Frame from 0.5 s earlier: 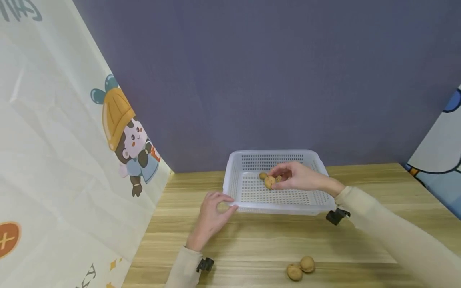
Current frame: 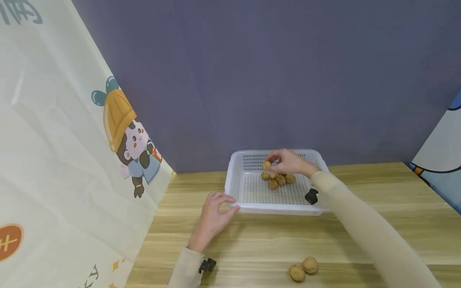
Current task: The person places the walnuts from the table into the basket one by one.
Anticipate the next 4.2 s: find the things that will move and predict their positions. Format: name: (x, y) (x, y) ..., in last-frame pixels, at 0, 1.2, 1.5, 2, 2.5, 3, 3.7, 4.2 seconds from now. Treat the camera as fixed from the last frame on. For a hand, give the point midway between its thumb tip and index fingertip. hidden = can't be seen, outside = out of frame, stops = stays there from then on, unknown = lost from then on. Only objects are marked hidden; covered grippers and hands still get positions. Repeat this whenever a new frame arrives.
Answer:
brown walnut: (267, 166) (266, 182) stops
brown walnut: (297, 273) (297, 273) (297, 273) (297, 273) (297, 273) (295, 273) (294, 272) (294, 255)
right hand: (267, 167) (268, 182) (269, 176) (276, 189) (294, 253) (300, 276) (299, 274) (300, 256)

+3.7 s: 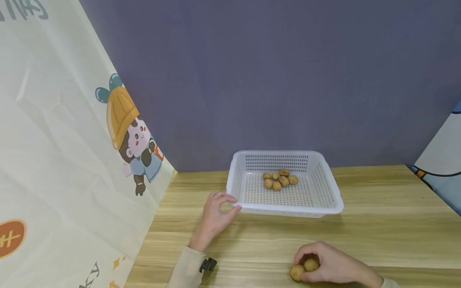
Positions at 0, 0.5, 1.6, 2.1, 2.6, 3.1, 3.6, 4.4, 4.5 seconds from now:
brown walnut: (297, 273) (297, 256) (286, 167) (280, 171) (275, 177) stops
right hand: (301, 275) (303, 257) (292, 166) (284, 169) (279, 177) (279, 176) (274, 166) (283, 233) (285, 241)

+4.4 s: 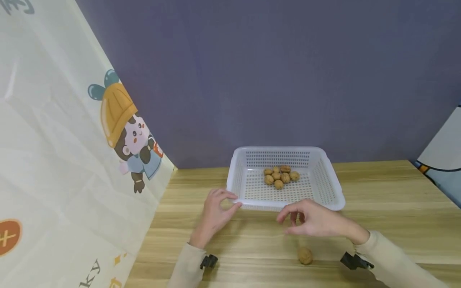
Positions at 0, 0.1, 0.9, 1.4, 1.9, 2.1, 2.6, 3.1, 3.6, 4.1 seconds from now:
brown walnut: (305, 256) (305, 256) (305, 255) (305, 257) (305, 253) (304, 246) (303, 217) (294, 179) (285, 170) (285, 173)
right hand: (284, 231) (286, 239) (309, 254) (311, 260) (310, 255) (310, 248) (308, 217) (298, 180) (289, 167) (289, 172)

